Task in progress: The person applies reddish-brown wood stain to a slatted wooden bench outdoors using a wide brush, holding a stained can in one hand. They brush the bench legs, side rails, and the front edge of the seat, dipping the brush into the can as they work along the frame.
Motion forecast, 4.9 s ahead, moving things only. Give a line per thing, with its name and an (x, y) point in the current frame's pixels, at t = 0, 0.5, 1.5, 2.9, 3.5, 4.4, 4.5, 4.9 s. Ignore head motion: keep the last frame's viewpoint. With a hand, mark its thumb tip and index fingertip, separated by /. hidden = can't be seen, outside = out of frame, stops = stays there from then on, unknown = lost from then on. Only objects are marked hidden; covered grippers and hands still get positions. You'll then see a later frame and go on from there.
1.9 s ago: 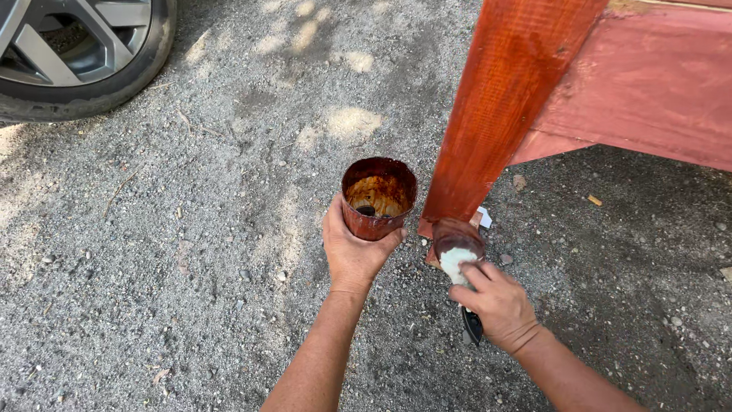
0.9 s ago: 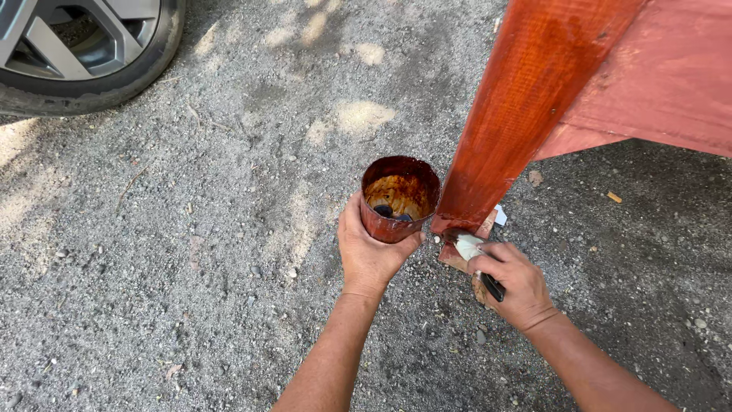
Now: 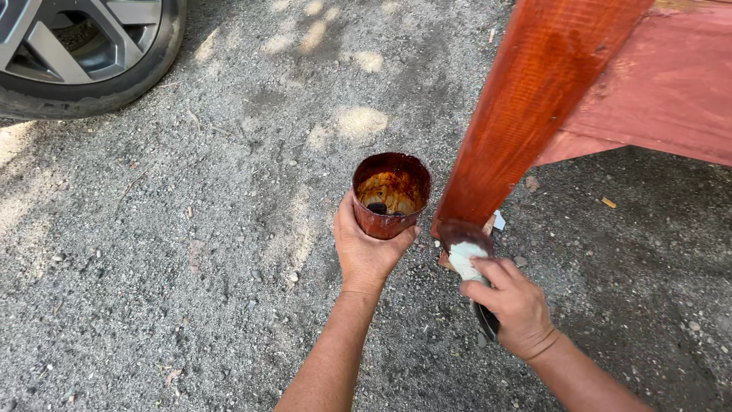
stained can of wood stain: (390, 195) (391, 203) (401, 197) (405, 192) (409, 196) (414, 191) (416, 191) (405, 190)
wide white brush with black handle: (471, 270) (470, 256) (481, 247) (453, 252) (463, 270) (469, 262) (465, 266) (461, 265)
left hand: (419, 231)/(356, 188) (416, 239)/(353, 197) (422, 235)/(365, 189) (427, 231)/(371, 186) (431, 234)/(372, 187) (437, 232)/(378, 182) (440, 233)/(382, 180) (429, 229)/(371, 180)
right hand: (480, 297)/(466, 289) (473, 272)/(469, 261) (482, 265)/(477, 254) (460, 277)/(445, 269) (473, 296)/(456, 288) (470, 287)/(459, 282) stops

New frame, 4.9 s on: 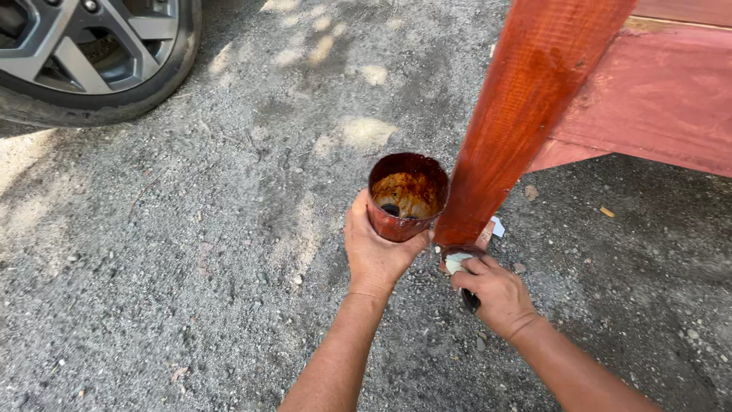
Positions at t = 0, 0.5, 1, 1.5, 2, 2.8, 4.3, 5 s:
stained can of wood stain: (407, 196) (398, 197) (405, 202) (414, 198) (410, 191) (391, 185) (397, 195) (425, 155)
wide white brush with black handle: (462, 271) (459, 269) (488, 277) (485, 258) (569, 212) (455, 258) (458, 274) (532, 174)
left hand: (430, 233)/(374, 186) (423, 236)/(366, 190) (428, 240)/(375, 194) (437, 238)/(376, 189) (436, 230)/(379, 184) (419, 222)/(365, 182) (423, 229)/(364, 189) (453, 197)/(383, 147)
right hand: (476, 294)/(457, 286) (471, 289)/(454, 280) (488, 302)/(485, 292) (490, 282)/(480, 272) (562, 245)/(557, 231) (459, 281)/(447, 275) (468, 301)/(453, 289) (540, 204)/(529, 184)

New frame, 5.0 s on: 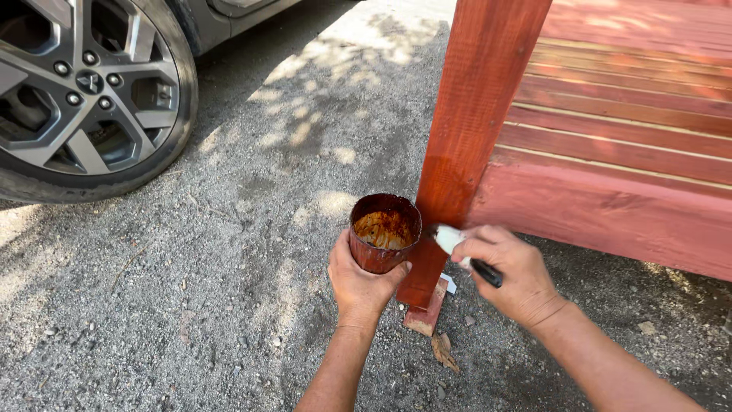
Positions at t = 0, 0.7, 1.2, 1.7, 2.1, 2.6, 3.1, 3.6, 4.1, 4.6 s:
stained can of wood stain: (384, 232) (405, 179) (386, 134) (356, 154) (350, 177) (356, 205) (368, 223) (370, 198) (381, 163) (399, 139)
wide white brush with black handle: (460, 248) (561, 36) outside (465, 67) (433, 207) (410, 297) (407, 316) (440, 232) (475, 133) outside
left hand: (407, 266)/(351, 227) (429, 220)/(365, 173) (418, 175)/(353, 130) (389, 189)/(324, 157) (380, 210)/(317, 177) (383, 237)/(329, 204) (393, 254)/(338, 218) (399, 229)/(341, 194) (411, 198)/(350, 162) (432, 181)/(361, 135)
right hand: (469, 270)/(458, 256) (551, 70)/(557, 35) outside (447, 120)/(448, 115) (424, 241)/(422, 231) (407, 323)/(398, 312) (408, 333)/(394, 321) (443, 250)/(440, 235) (474, 156)/(475, 136) (506, 14)/outside

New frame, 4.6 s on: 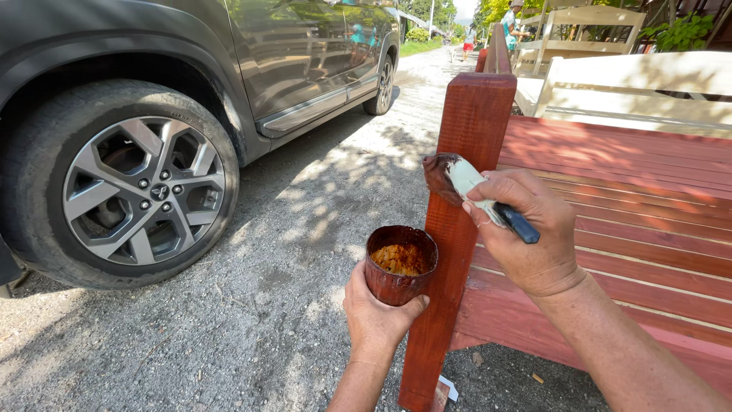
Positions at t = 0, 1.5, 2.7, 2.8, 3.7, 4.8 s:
stained can of wood stain: (400, 264) (405, 256) (471, 403) (473, 397) (445, 365) (405, 368)
wide white brush with black handle: (475, 190) (496, 127) (487, 398) (485, 397) (531, 343) (462, 399)
left hand: (427, 301)/(371, 259) (435, 292)/(379, 247) outside/(445, 356) outside/(444, 355) outside/(424, 346) (429, 408)/(390, 355)
right hand: (466, 205)/(476, 193) (495, 150)/(487, 149) outside/(473, 396) outside/(472, 393) (530, 355)/(543, 347) outside/(465, 409)

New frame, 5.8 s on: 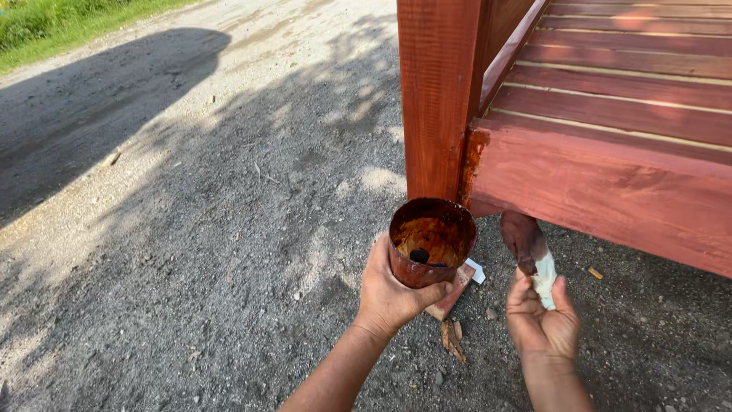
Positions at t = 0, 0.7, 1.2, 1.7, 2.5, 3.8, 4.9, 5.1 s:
stained can of wood stain: (431, 243) (408, 252) (410, 258) (404, 256) (397, 251) (413, 249) (403, 232) (405, 238)
wide white brush with black handle: (541, 271) (488, 279) (509, 265) (507, 270) (518, 267) (511, 260) (514, 255) (492, 264)
left hand: (452, 290)/(413, 232) (430, 295)/(393, 241) (433, 298)/(395, 246) (429, 297)/(391, 248) (421, 292)/(382, 246) (437, 289)/(402, 240) (432, 272)/(395, 223) (431, 278)/(394, 229)
right hand: (565, 270)/(545, 254) (500, 274)/(508, 273) (516, 267)/(533, 265) (517, 276)/(531, 276) (516, 268)/(541, 268) (519, 265)/(532, 263) (498, 273)/(521, 268) (475, 280)/(495, 278)

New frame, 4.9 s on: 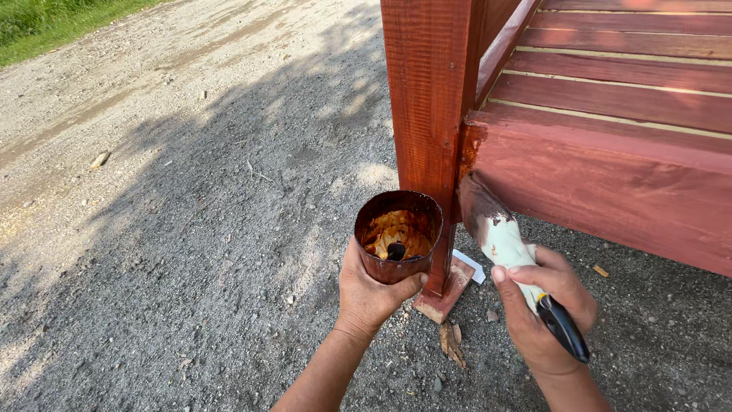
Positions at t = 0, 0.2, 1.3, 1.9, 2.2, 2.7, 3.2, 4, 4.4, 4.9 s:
stained can of wood stain: (397, 236) (398, 241) (408, 212) (393, 172) (379, 147) (395, 226) (399, 218) (429, 163) (441, 145) (501, 233)
wide white brush with black handle: (512, 259) (490, 267) (515, 176) (540, 148) (518, 141) (477, 268) (461, 276) outside hidden outside
left hand: (428, 277)/(388, 226) (426, 283)/(388, 232) (439, 255)/(395, 201) (430, 219)/(383, 163) (414, 194)/(363, 144) (401, 260)/(364, 206) (419, 252)/(371, 203) (454, 203)/(393, 142) (474, 191)/(401, 126) (528, 270)/(452, 180)
right hand: (496, 278)/(520, 273) (472, 284)/(493, 281) (490, 178)/(509, 165) (512, 147)/(545, 139) (495, 171)/(510, 168) (481, 306)/(477, 297) (466, 300)/(456, 289) outside unknown

